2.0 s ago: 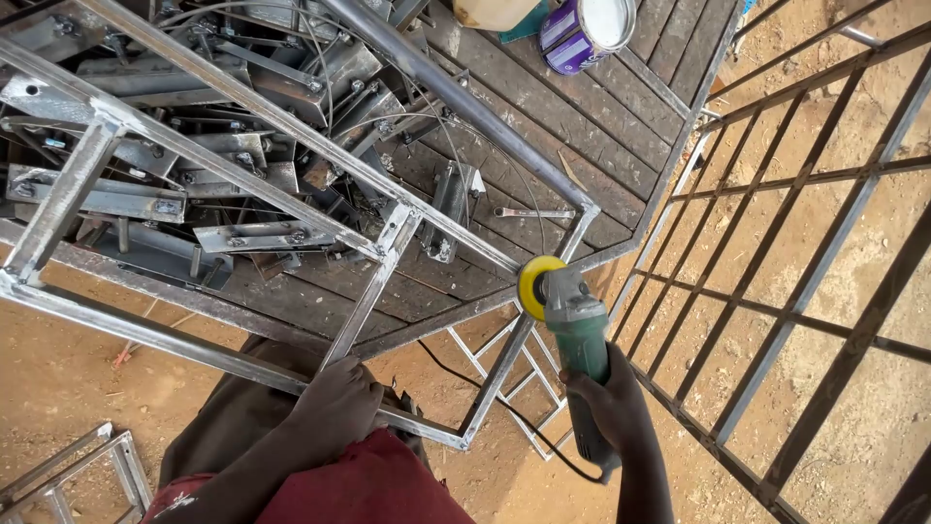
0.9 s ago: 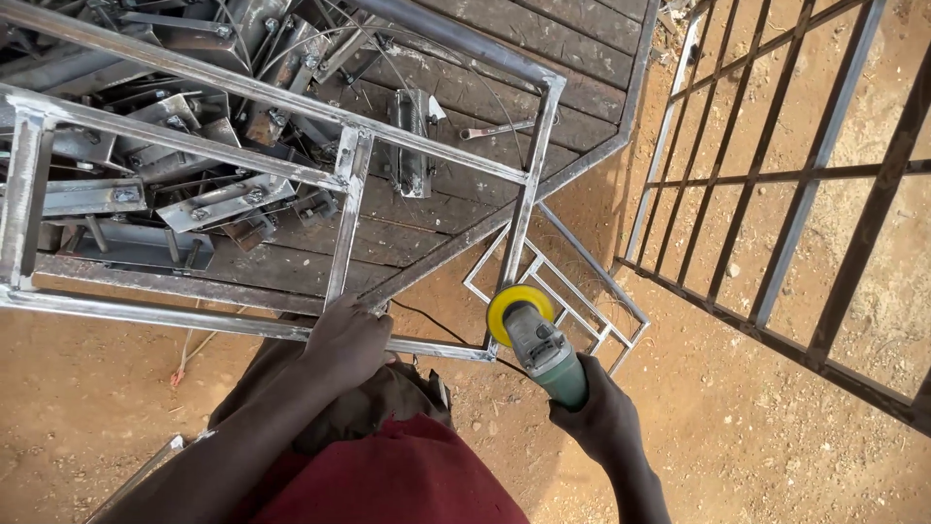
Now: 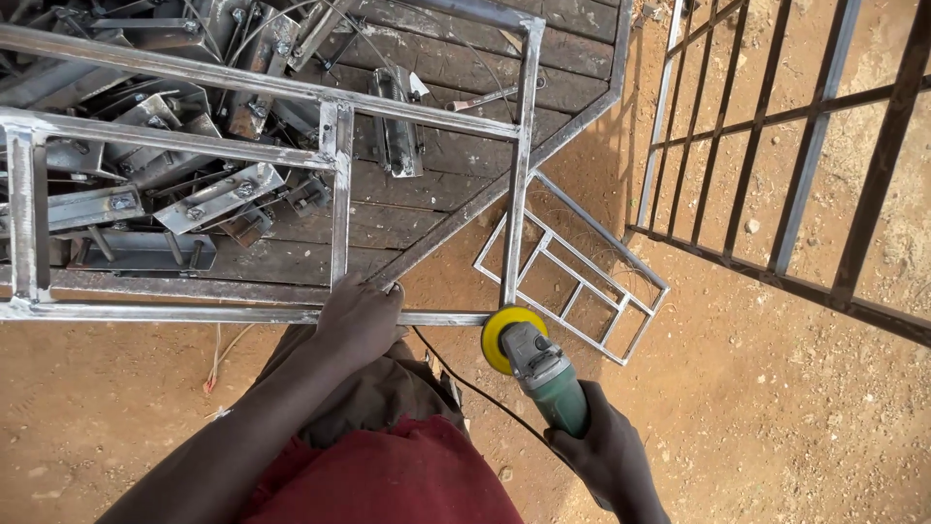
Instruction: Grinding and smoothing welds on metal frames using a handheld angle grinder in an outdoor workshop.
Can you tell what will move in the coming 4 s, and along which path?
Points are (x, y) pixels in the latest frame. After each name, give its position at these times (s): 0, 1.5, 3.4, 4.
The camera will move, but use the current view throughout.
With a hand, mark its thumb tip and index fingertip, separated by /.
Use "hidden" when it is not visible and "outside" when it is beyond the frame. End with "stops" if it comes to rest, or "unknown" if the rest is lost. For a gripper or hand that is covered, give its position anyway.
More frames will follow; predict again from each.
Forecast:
green angle grinder with yellow disc: (547, 378) (563, 423) (628, 345) (244, 119)
welded rectangular metal frame: (247, 146) (171, 127) (10, 130) outside
left hand: (407, 334)/(392, 311) (355, 331)/(336, 284) (376, 362)/(352, 338) outside
right hand: (551, 436)/(572, 406) (521, 461)/(542, 457) (574, 339)/(573, 335) (202, 174)/(263, 169)

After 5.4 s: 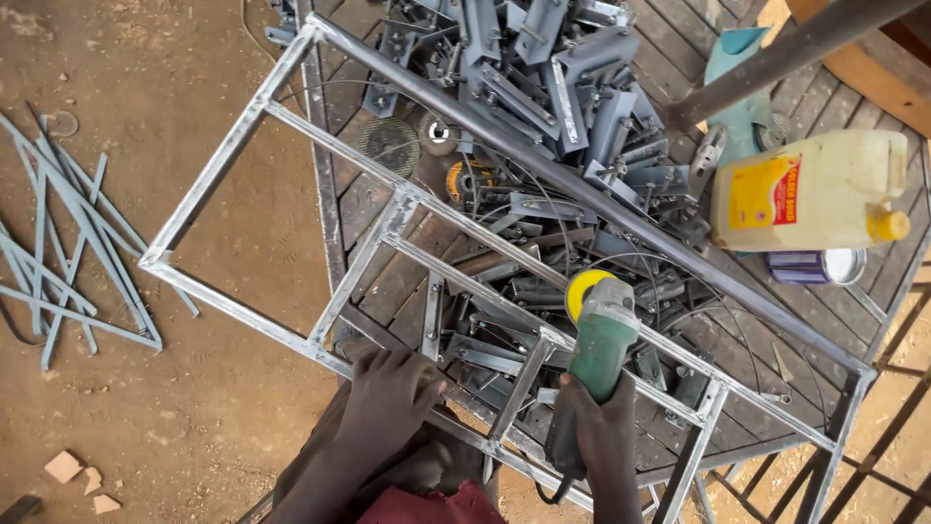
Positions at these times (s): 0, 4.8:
green angle grinder with yellow disc: (599, 349) outside
welded rectangular metal frame: (502, 284) (682, 519)
left hand: (433, 380)/(426, 377) (625, 453)/(630, 425)
right hand: (562, 374)/(596, 368) outside

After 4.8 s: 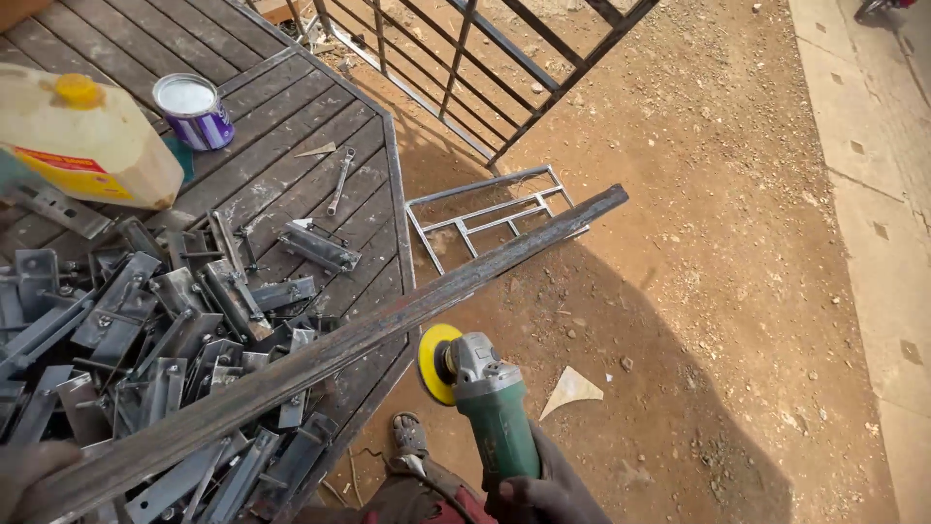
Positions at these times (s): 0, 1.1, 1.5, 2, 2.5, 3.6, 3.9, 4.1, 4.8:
green angle grinder with yellow disc: (492, 408) (506, 347) (481, 371) (430, 366) (480, 358) (360, 419) (272, 469) outside (260, 475)
welded rectangular metal frame: (291, 371) (269, 415) (271, 412) (245, 415) (237, 413) outside outside outside outside
left hand: (144, 484)/(126, 467) outside/(130, 471) outside/(112, 499) (179, 496)/(97, 492) (169, 482)/(81, 480) outside outside outside outside
right hand: (506, 482)/(492, 420) (500, 372)/(502, 356) (474, 412)/(488, 386) (424, 426)/(451, 388) (464, 399)/(491, 373) (361, 479)/(376, 443) outside/(290, 491) outside outside/(291, 499)

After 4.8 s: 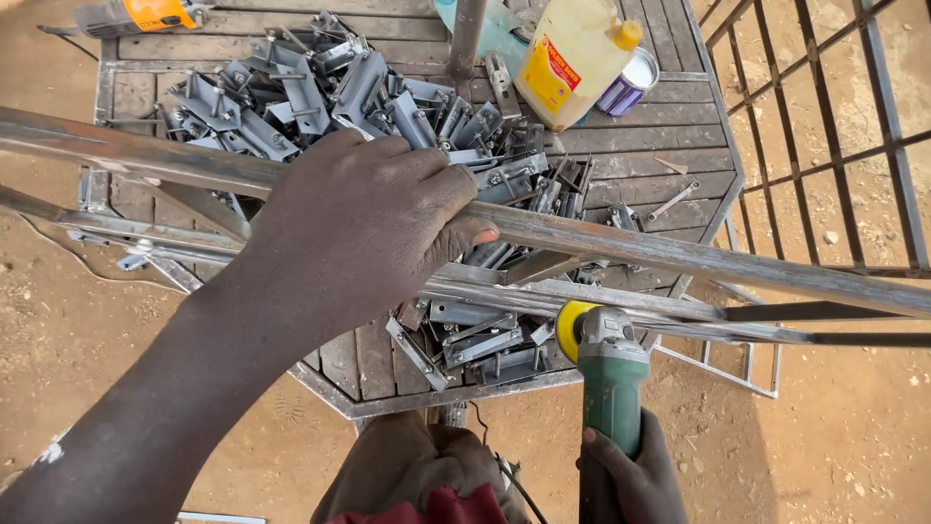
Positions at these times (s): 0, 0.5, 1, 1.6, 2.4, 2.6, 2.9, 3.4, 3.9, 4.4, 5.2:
green angle grinder with yellow disc: (611, 386) (402, 362) (360, 390) (222, 338) (271, 377) (342, 369) (371, 365) (398, 368) (427, 406) (568, 395) (570, 360)
welded rectangular metal frame: (458, 255) (147, 195) outside (81, 213) (154, 241) (244, 234) (348, 257) (444, 265) (467, 264) (477, 262) (502, 269)
left hand: (489, 226)/(440, 207) (59, 157)/(104, 115) outside outside (141, 239)/(167, 173) (202, 226)/(238, 173) (285, 249)/(282, 205) (275, 233)/(281, 184) (293, 215)/(283, 181) (313, 229)/(291, 185) (313, 223)/(282, 189)
right hand: (589, 430)/(607, 418) (366, 407)/(406, 385) (298, 456)/(359, 427) (153, 388)/(255, 363) (211, 417)/(271, 395) (263, 402)/(325, 385) (301, 386)/(380, 360) (330, 402)/(395, 369) (376, 451)/(431, 401) (517, 428)/(569, 408) (528, 400)/(578, 366)

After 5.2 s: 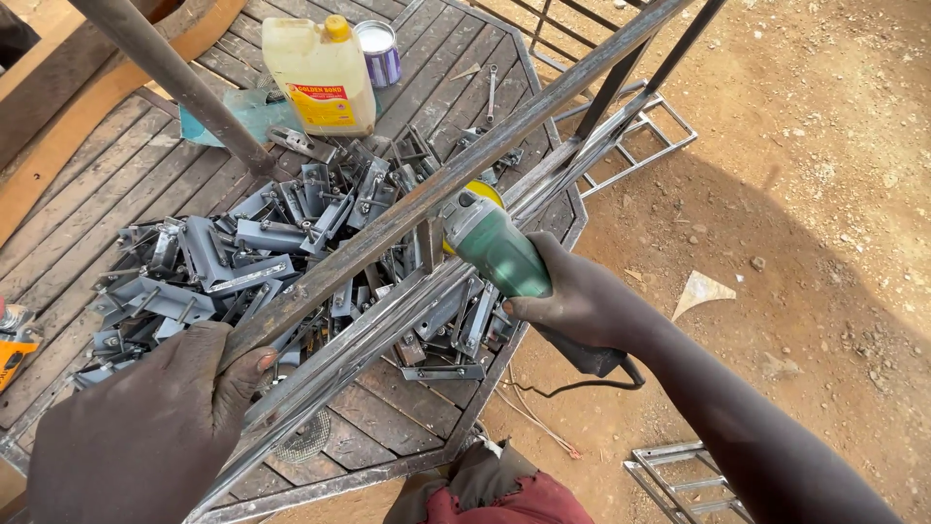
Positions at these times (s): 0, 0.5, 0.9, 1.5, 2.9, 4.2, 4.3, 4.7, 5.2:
green angle grinder with yellow disc: (506, 259) (526, 263) (569, 325) (381, 483) outside outside outside outside outside
welded rectangular metal frame: (407, 255) (408, 243) (378, 254) (109, 452) (125, 483) outside outside outside (7, 509)
left hand: (258, 361)/(217, 365) (250, 347)/(206, 350) (217, 366)/(185, 340) outside outside outside outside outside outside
right hand: (507, 309)/(518, 257) (522, 312)/(541, 267) (565, 375)/(565, 347) outside/(400, 503) outside outside outside outside outside

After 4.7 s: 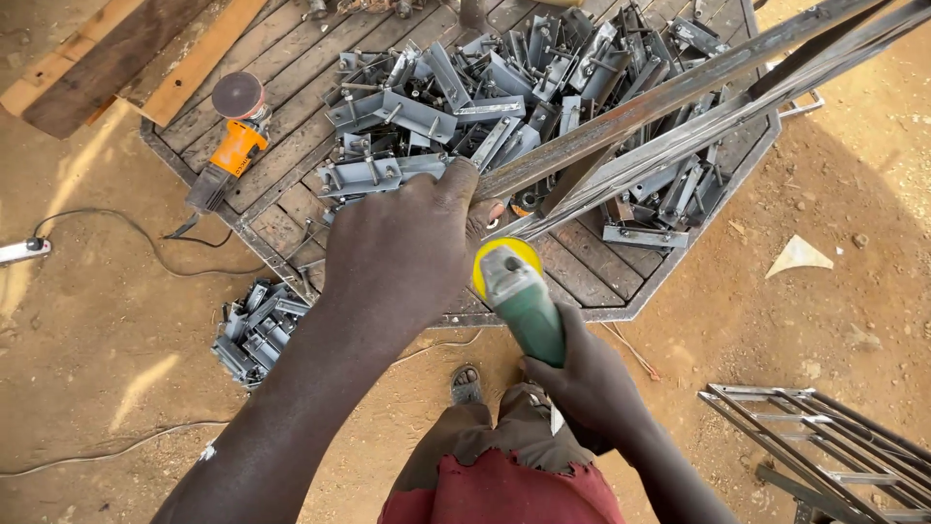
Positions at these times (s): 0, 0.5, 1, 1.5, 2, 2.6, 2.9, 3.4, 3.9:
green angle grinder with yellow disc: (529, 314) (632, 365) (748, 333) outside (772, 124) (549, 135) (566, 173) (769, 444) outside
welded rectangular metal frame: (596, 160) (629, 121) (672, 82) (649, 121) (564, 157) (493, 177) (627, 66) (598, 101) outside
left hand: (496, 205)/(459, 191) (469, 177)/(428, 173) (391, 183)/(375, 153) (387, 231)/(369, 207) (413, 227)/(388, 201) (416, 232)/(411, 242) (422, 221)/(419, 243) (423, 206)/(417, 234) (760, 206)/(708, 206)
right hand: (525, 367)/(547, 321) (621, 400)/(625, 391) (741, 365)/(713, 346) outside (768, 216)/(788, 171) (591, 232)/(570, 183) (612, 285)/(568, 204) unknown

